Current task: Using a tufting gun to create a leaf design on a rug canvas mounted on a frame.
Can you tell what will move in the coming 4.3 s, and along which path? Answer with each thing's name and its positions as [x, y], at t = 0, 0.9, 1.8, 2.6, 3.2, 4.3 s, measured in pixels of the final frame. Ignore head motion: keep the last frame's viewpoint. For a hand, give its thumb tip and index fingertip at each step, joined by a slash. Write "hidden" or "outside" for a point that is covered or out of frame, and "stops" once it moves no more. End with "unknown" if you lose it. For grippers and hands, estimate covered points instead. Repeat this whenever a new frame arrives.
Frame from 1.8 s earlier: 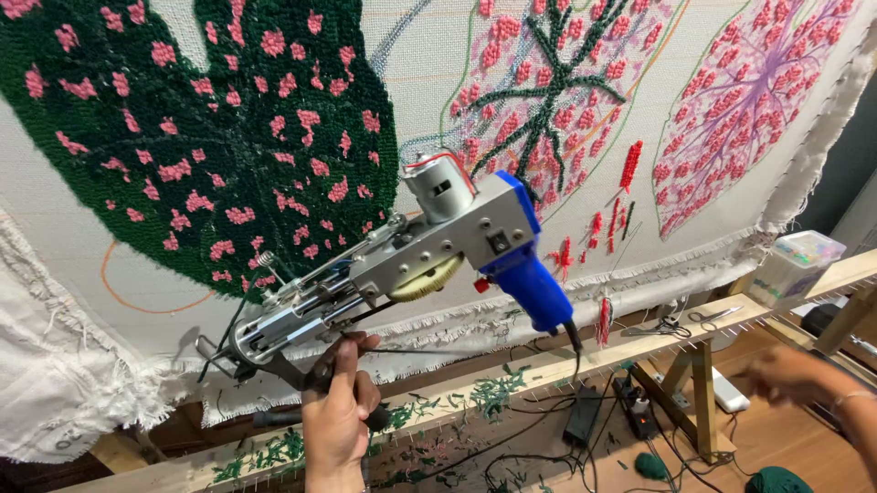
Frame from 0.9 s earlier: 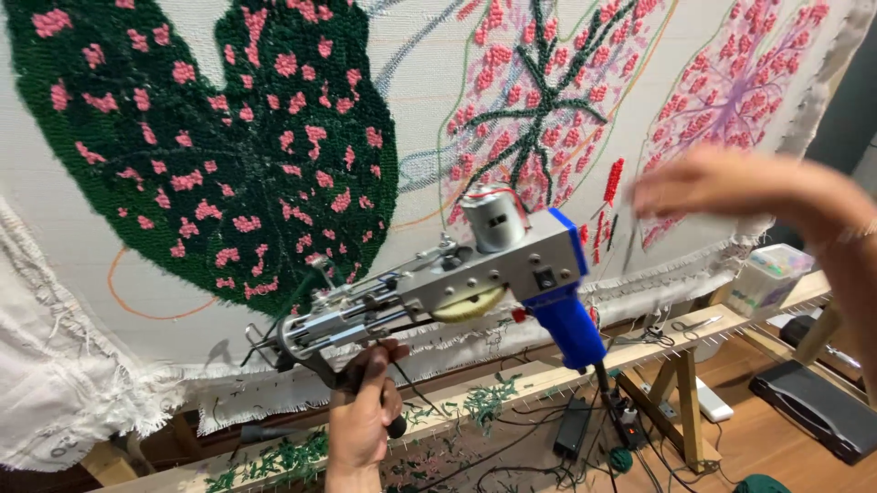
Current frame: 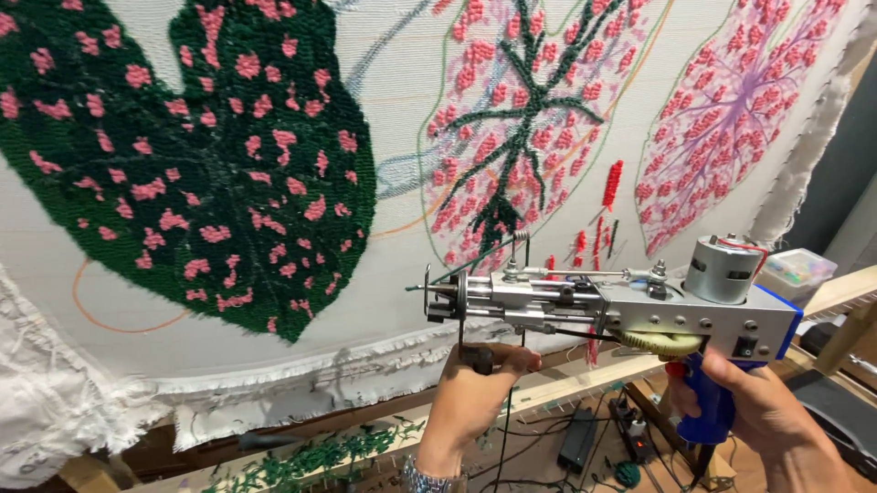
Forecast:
silver and blue tufting gun: [651, 318] [669, 306] [662, 302] [665, 302] [651, 299] [587, 279]
dark green yarn strand: [507, 418] [522, 409] [515, 399] [517, 395] [514, 382] [511, 360]
left hand: [526, 357]/[534, 358] [544, 334]/[529, 321] [531, 322]/[524, 315] [528, 321]/[524, 323] [511, 310]/[517, 321] [477, 303]/[467, 290]
right hand: [712, 357]/[678, 361] [738, 376]/[731, 378] [713, 374]/[715, 375] [726, 376]/[731, 374] [703, 373]/[707, 378] [597, 369]/[596, 359]

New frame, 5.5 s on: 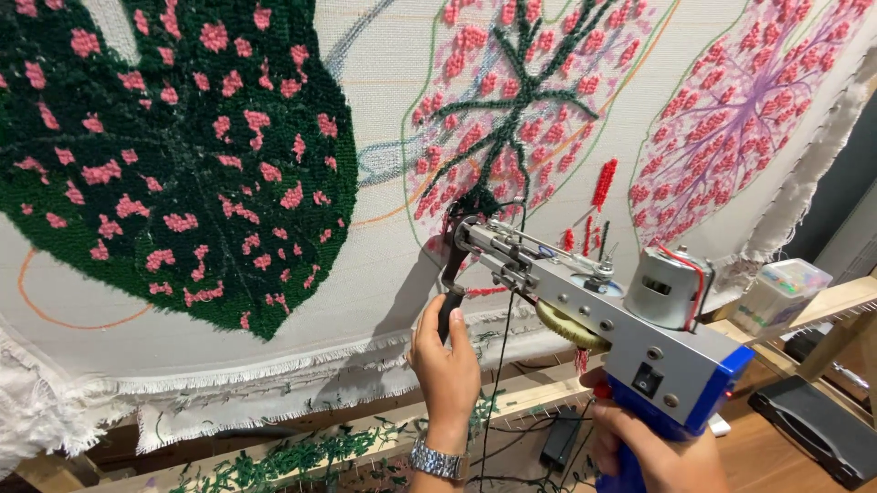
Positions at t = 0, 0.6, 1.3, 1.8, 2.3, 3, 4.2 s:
silver and blue tufting gun: [582, 308] [575, 297] [648, 313] [727, 322] [696, 319] [685, 315] [696, 320]
dark green yarn strand: [502, 356] [500, 358] [541, 366] [574, 391] [557, 392] [543, 390] [553, 404]
left hand: [454, 310]/[446, 295] [455, 301]/[450, 284] [509, 318]/[505, 297] [589, 328]/[592, 330] [570, 333]/[571, 321] [549, 331]/[559, 330] [558, 351]/[561, 356]
right hand: [600, 416]/[598, 386] [598, 401]/[590, 370] [673, 430]/[674, 399] [754, 442]/[724, 391] [731, 426]/[698, 395] [723, 418]/[689, 381] [736, 429]/[696, 387]

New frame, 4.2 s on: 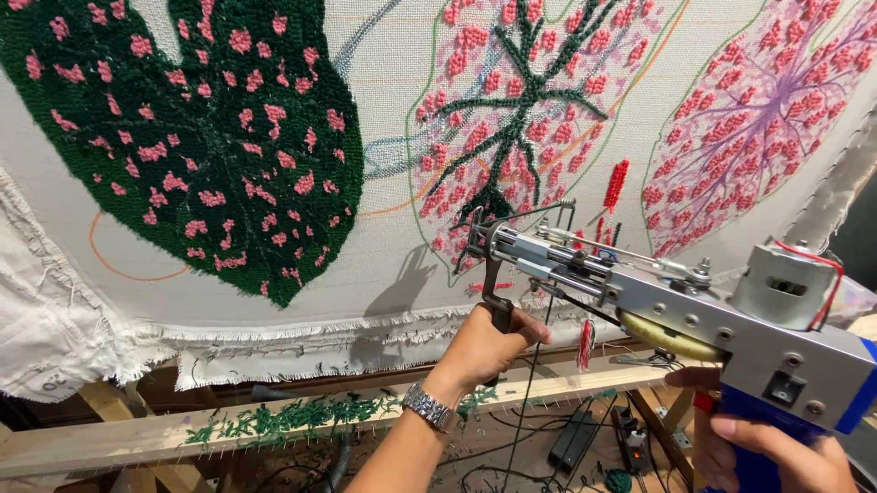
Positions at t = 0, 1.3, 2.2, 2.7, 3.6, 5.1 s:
silver and blue tufting gun: [682, 315] [678, 314] [654, 299] [578, 296] [552, 302] [760, 306]
dark green yarn strand: [529, 381] [519, 377] [515, 376] [490, 362] [495, 344] [579, 384]
left hand: [540, 332]/[543, 338] [536, 327]/[540, 322] [538, 322]/[524, 335] [496, 293]/[489, 299] [455, 267]/[433, 281] [605, 296]/[599, 289]
right hand: [717, 429]/[687, 387] [720, 426]/[695, 394] [694, 415]/[668, 379] [609, 404]/[611, 361] [554, 402]/[560, 368] outside/[838, 403]

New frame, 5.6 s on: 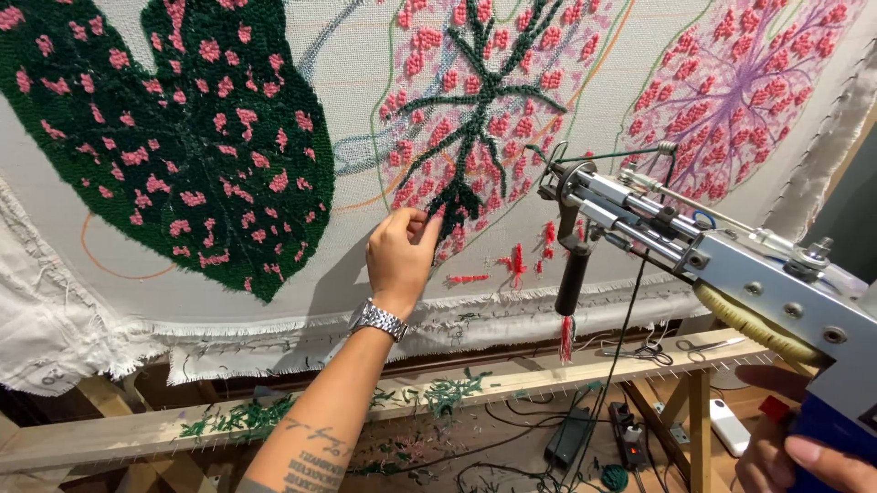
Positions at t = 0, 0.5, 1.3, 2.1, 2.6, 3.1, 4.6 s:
silver and blue tufting gun: [767, 297] [719, 314] [646, 329] [600, 301] [591, 296] [596, 302] [589, 295]
dark green yarn strand: [619, 349] [580, 353] [520, 369] [502, 367] [494, 366] [499, 370] [493, 363]
left hand: [440, 221]/[423, 221] [458, 266]/[447, 261] [524, 314]/[499, 324] [512, 313]/[510, 322] [506, 316]/[503, 321] [509, 318]/[508, 323] [505, 310]/[497, 309]
right hand: [798, 439]/[762, 385] [756, 453]/[723, 397] [686, 430]/[646, 387] [640, 405]/[620, 368] [627, 399]/[604, 363] [638, 405]/[616, 364] [632, 403]/[614, 367]

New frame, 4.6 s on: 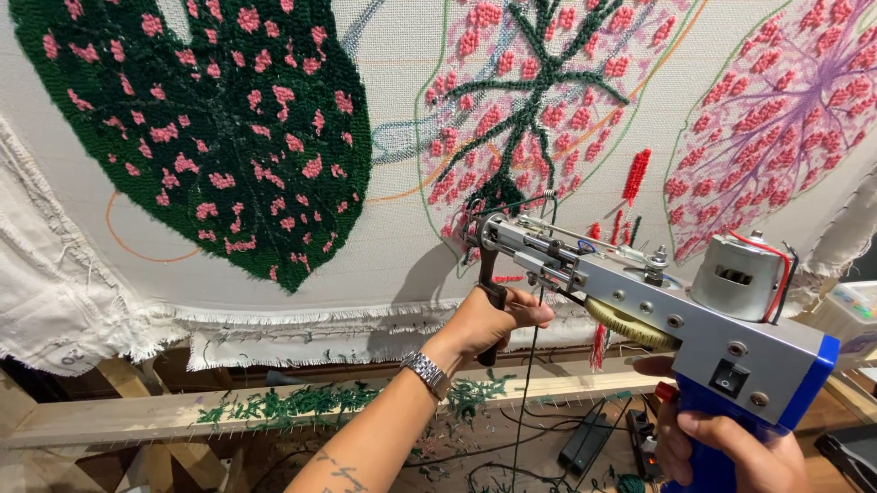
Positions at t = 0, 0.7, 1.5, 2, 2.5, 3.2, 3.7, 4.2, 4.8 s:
silver and blue tufting gun: [641, 303] [562, 300] [569, 300] [701, 320] [720, 327] [679, 322] [648, 309] [627, 307] [664, 312]
dark green yarn strand: [529, 370] [513, 348] [525, 370] [556, 365] [571, 368] [536, 374] [520, 371] [519, 366] [538, 367]
left hand: [545, 314]/[534, 311] [484, 274]/[462, 289] [479, 258]/[458, 282] [554, 309]/[576, 295] [580, 320]/[586, 315] [553, 318]/[559, 322] [543, 314]/[533, 326] [543, 301]/[530, 315] [560, 313]/[543, 325]
right hand: [689, 424]/[665, 381] [585, 410]/[590, 374] [589, 407]/[602, 357] [830, 437]/[816, 384] unknown

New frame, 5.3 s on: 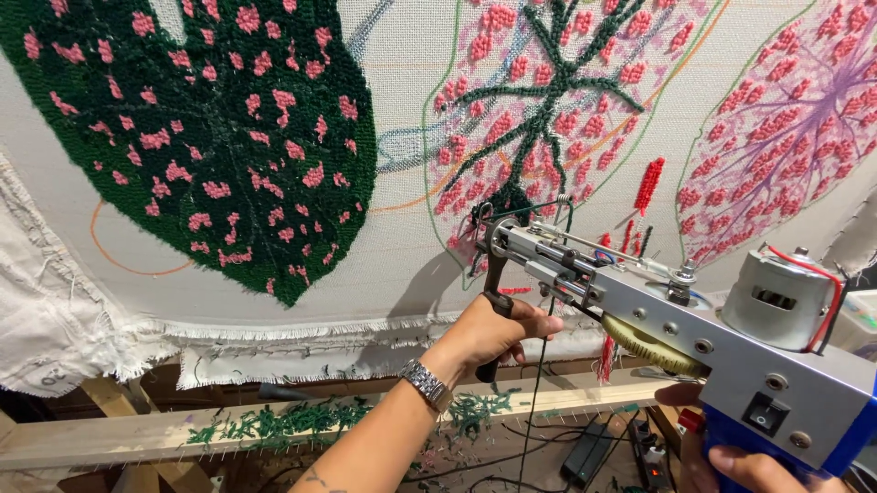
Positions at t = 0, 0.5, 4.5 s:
silver and blue tufting gun: [665, 323] [612, 313] [728, 351]
dark green yarn strand: [536, 383] [520, 375] [543, 407]
left hand: [560, 326]/[543, 332] [537, 304]/[527, 315] [567, 335]/[562, 310]

